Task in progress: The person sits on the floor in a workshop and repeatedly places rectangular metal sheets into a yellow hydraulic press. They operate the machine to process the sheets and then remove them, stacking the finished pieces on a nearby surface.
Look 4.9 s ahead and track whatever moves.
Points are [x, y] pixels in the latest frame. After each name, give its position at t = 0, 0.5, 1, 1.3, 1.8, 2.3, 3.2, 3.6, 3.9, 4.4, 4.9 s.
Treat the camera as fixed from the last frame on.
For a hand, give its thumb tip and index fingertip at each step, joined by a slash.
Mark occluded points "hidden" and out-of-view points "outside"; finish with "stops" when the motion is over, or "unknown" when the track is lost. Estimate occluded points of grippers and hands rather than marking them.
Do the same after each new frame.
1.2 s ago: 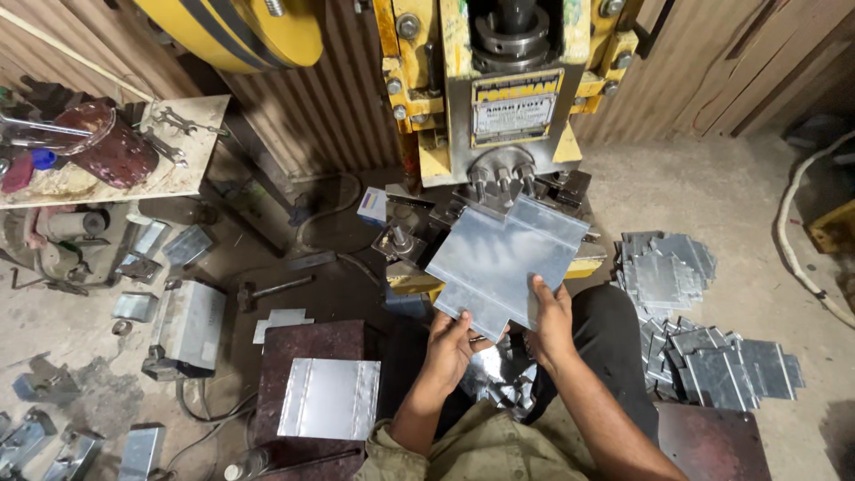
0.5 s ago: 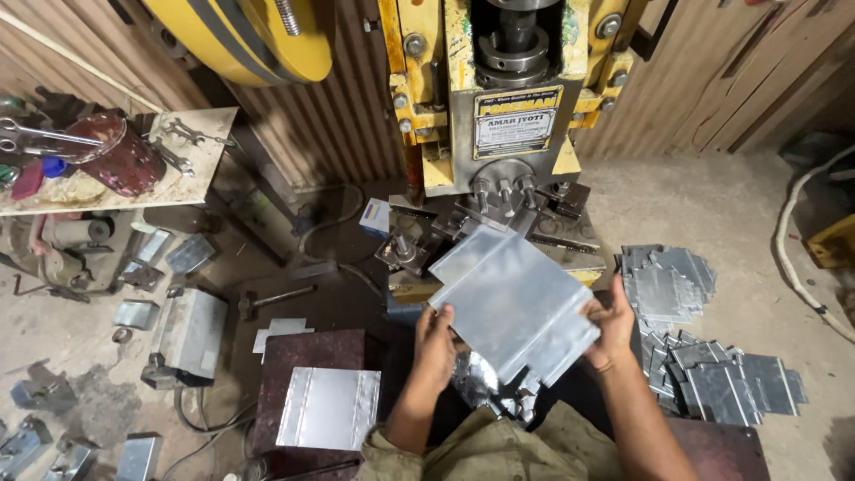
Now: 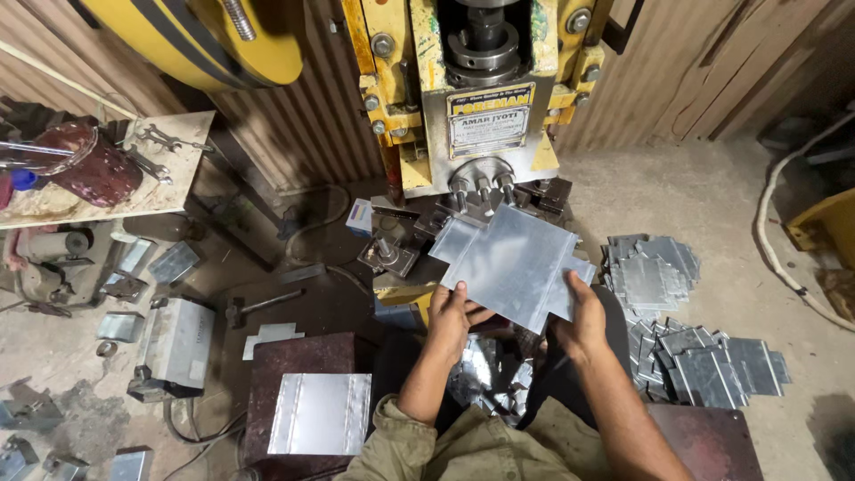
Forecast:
notched metal sheet: [514, 266] [514, 266] [513, 268] [504, 286] [500, 308] [682, 228] [649, 267] stops
rectangular metal sheet: [321, 414] [321, 414] [321, 414] [321, 414] [321, 414] [321, 414] [318, 383] [307, 317] [496, 336] [489, 292] [488, 286]
left hand: [462, 282]/[469, 276] [462, 284]/[471, 278] [411, 276]/[446, 276] [425, 300]/[440, 292] [462, 363]/[458, 338] [343, 390]/[329, 392] [340, 409]/[334, 409] [301, 400]/[283, 382] [426, 369]/[432, 343] [389, 336]/[385, 321] [404, 332]/[402, 323]
right hand: [572, 274]/[555, 267] [574, 275]/[559, 269] [570, 273]/[558, 270] [585, 250]/[557, 256] [533, 331]/[529, 318] [722, 263]/[718, 252] [611, 311]/[612, 310] [498, 348]/[491, 338] [525, 374]/[532, 345] [519, 304]/[524, 287] [518, 300]/[524, 286]

